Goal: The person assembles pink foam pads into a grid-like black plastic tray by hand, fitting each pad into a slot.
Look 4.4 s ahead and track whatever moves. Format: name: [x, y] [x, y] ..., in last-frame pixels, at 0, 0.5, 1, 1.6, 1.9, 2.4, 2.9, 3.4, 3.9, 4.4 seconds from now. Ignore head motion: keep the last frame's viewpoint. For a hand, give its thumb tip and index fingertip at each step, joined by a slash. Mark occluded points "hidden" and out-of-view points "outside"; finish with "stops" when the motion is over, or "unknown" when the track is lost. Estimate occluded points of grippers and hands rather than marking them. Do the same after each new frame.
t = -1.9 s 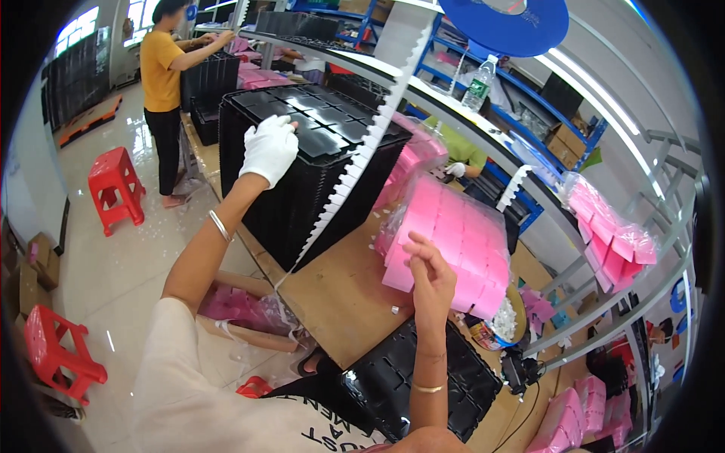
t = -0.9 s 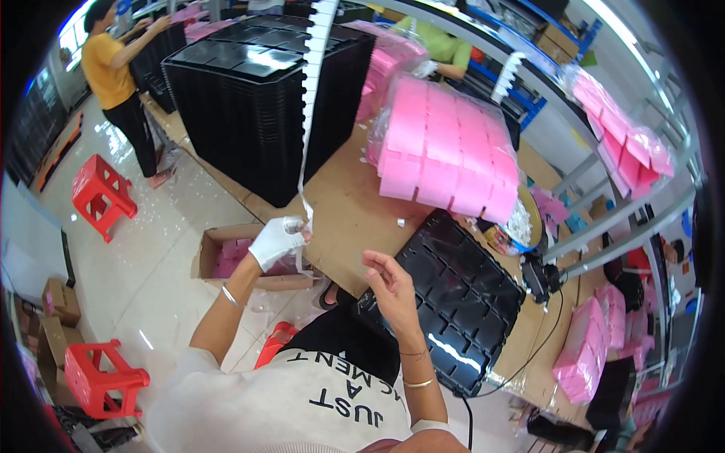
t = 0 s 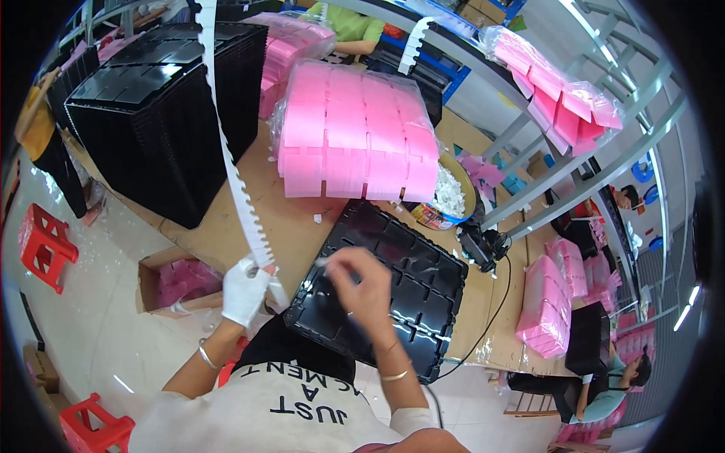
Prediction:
white notched adhesive strip: [236, 187] [235, 207] [213, 197] [210, 191] [220, 192] [233, 204] [214, 211] [214, 210] [255, 210] [209, 217]
small white adhesive tab: [321, 263] [366, 221] [365, 221] [366, 222] [354, 248] [326, 308] hidden hidden hidden hidden
small white adhesive tab: hidden hidden hidden hidden hidden hidden [294, 320] [323, 318] [319, 315] [317, 316]
left hand: [271, 268]/[269, 260] [259, 298]/[253, 297] [267, 291]/[262, 292] [269, 285]/[267, 283] [273, 289]/[271, 285] [285, 298]/[285, 294] [289, 315]/[291, 316] [239, 297]/[239, 296] [257, 321]/[254, 322] [294, 320]/[294, 317]
right hand: [334, 263]/[336, 259] [372, 218]/[373, 217] [372, 218]/[373, 216] [373, 216]/[375, 212] [371, 216]/[375, 212] [330, 304]/[330, 300] [300, 320]/[301, 313] [334, 314]/[337, 312] [327, 312]/[331, 310] [325, 312]/[327, 310]

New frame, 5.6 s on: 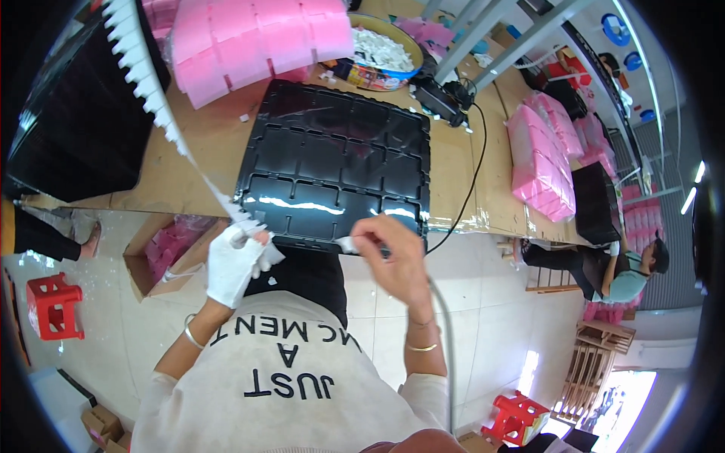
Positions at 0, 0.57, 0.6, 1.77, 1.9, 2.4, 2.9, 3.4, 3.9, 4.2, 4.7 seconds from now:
white notched adhesive strip: [181, 147] [223, 145] [235, 133] [172, 180] [164, 171] [94, 134] [72, 153] [62, 152] [63, 71] stops
small white adhesive tab: [347, 243] [403, 239] [403, 239] hidden hidden hidden hidden hidden hidden hidden hidden
small white adhesive tab: hidden hidden hidden [310, 250] [307, 250] [359, 172] [415, 134] [412, 137] [431, 62] hidden hidden
left hand: [264, 235]/[264, 229] [277, 265]/[274, 261] [281, 264]/[278, 260] [304, 250]/[302, 245] [301, 249]/[300, 244] [244, 204]/[249, 202] [136, 225]/[137, 228] [120, 224]/[113, 228] [194, 149]/[192, 139] [192, 118]/[178, 111] [196, 105]/[195, 109]
right hand: [360, 237]/[361, 235] [411, 233]/[413, 232] [410, 233]/[413, 232] [319, 255]/[318, 246] [315, 250]/[315, 242] [373, 167]/[373, 163] [422, 128]/[422, 126] [418, 136]/[417, 134] [436, 61]/[437, 60] [407, 57]/[408, 55] [367, 50]/[369, 46]

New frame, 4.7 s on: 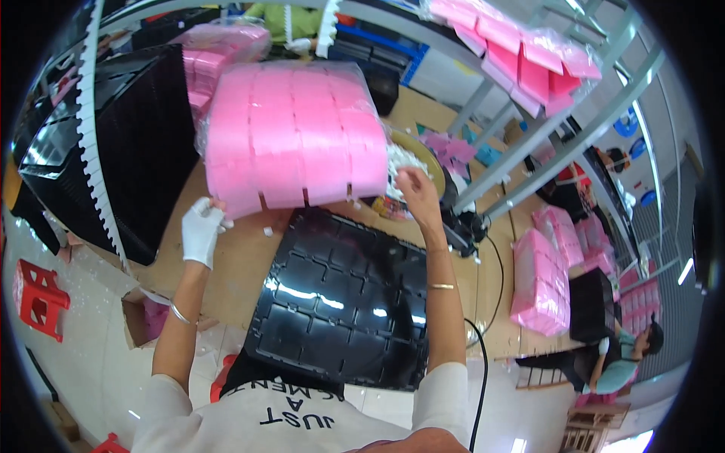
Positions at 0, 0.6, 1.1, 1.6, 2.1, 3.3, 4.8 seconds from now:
pink slotted foam sheet: [297, 153] [296, 143] [298, 114] [359, 266] [362, 282] [351, 297] [361, 304]
left hand: [223, 203]/[221, 206] [212, 189]/[203, 156] [204, 113]/[212, 93] [268, 294]/[284, 292] [264, 284]/[278, 281] [329, 282]/[326, 247] [273, 362]/[296, 331]
right hand: [396, 178]/[399, 172] [395, 175]/[390, 165] [403, 120]/[400, 120] [446, 331]/[445, 327] [418, 343]/[418, 340] [401, 296]/[415, 274] [406, 364]/[437, 343]

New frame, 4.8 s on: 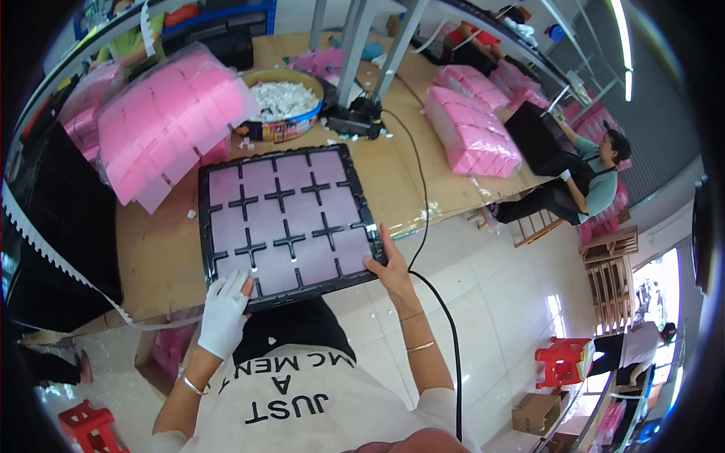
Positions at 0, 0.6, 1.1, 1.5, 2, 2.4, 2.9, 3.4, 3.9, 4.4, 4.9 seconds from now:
white notched adhesive strip: [28, 232] [28, 232] [28, 232] [28, 232] [28, 232] [28, 232] [42, 238] [81, 238] [98, 233] [97, 249] [63, 279]
black plastic grid tray: [289, 224] [286, 226] [273, 195] hidden [14, 228] hidden [14, 230] stops
pink slotted foam sheet: [289, 224] [287, 224] [266, 191] hidden hidden hidden hidden hidden hidden hidden hidden
small white adhesive tab: hidden hidden hidden hidden hidden hidden hidden hidden [227, 292] [229, 197] [226, 185]
left hand: [251, 321]/[249, 280] [252, 316]/[242, 295] [202, 294]/[205, 273] unknown
right hand: [366, 257]/[386, 225] [365, 254]/[377, 226] [358, 290]/[358, 202] [275, 276]/[262, 270] [230, 256]/[222, 254] [233, 260]/[227, 260] [229, 283]/[221, 282] [206, 299]/[195, 278] [233, 291]/[232, 286] [234, 189]/[233, 186] [226, 176]/[227, 175]

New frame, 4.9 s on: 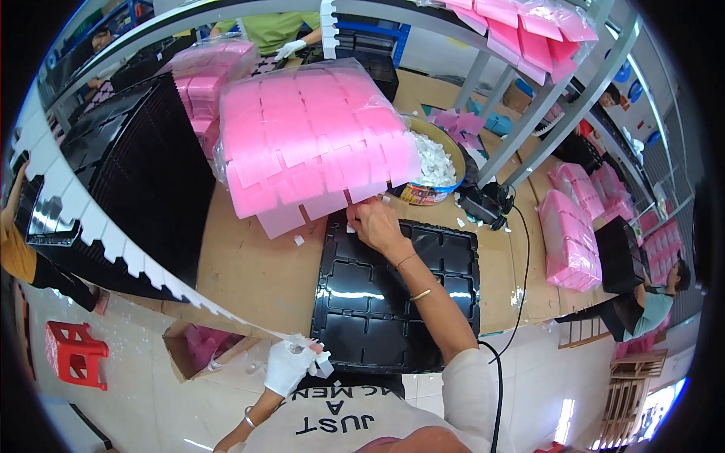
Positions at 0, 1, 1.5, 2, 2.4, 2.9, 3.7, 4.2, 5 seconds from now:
white notched adhesive strip: [130, 255] [169, 239] [201, 257] [198, 277] [238, 275] [249, 269] [239, 282] [223, 307] [229, 307]
small white adhesive tab: [351, 228] [336, 288] hidden hidden hidden hidden hidden hidden hidden
small white adhesive tab: hidden hidden hidden hidden hidden hidden [359, 371] [422, 356] [456, 346]
left hand: [316, 350]/[318, 349] [310, 336]/[311, 334] [327, 348]/[328, 347] [284, 348]/[286, 345] [293, 358]/[293, 353] [315, 352]/[316, 346] [352, 368]/[350, 359] [326, 363]/[319, 360] [308, 350]/[302, 346]
right hand: [354, 219]/[355, 217] [347, 285]/[351, 282] [342, 358]/[344, 352] [351, 344]/[354, 342] [347, 340]/[350, 339] [344, 345]/[347, 342] [365, 376]/[367, 367] [433, 355]/[435, 352] [462, 341]/[463, 339]

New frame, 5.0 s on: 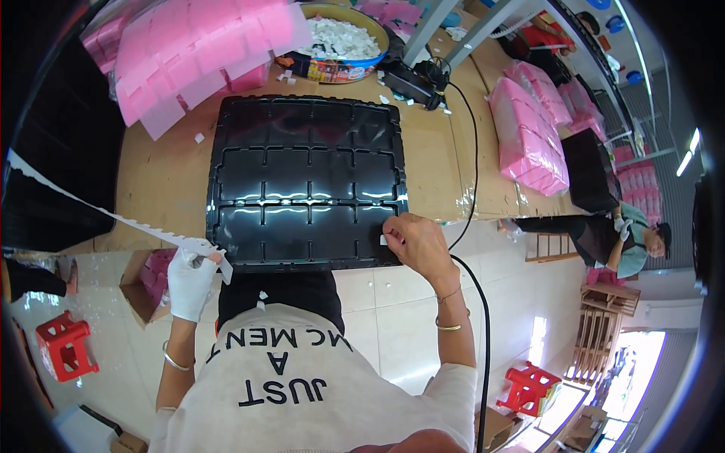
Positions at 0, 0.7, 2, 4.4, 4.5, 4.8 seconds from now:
white notched adhesive strip: [108, 213] hidden [38, 244] hidden hidden hidden
left hand: [217, 256]/[211, 253] [215, 202]/[216, 206] [231, 248]/[237, 249] [173, 108]/[173, 112] [189, 108]/[194, 110] [158, 106]/[165, 105]
right hand: [391, 233]/[392, 230] [370, 237]/[376, 234] [249, 258]/[252, 249] [247, 26]/[250, 34] [222, 28]/[222, 34] [214, 36]/[201, 37]

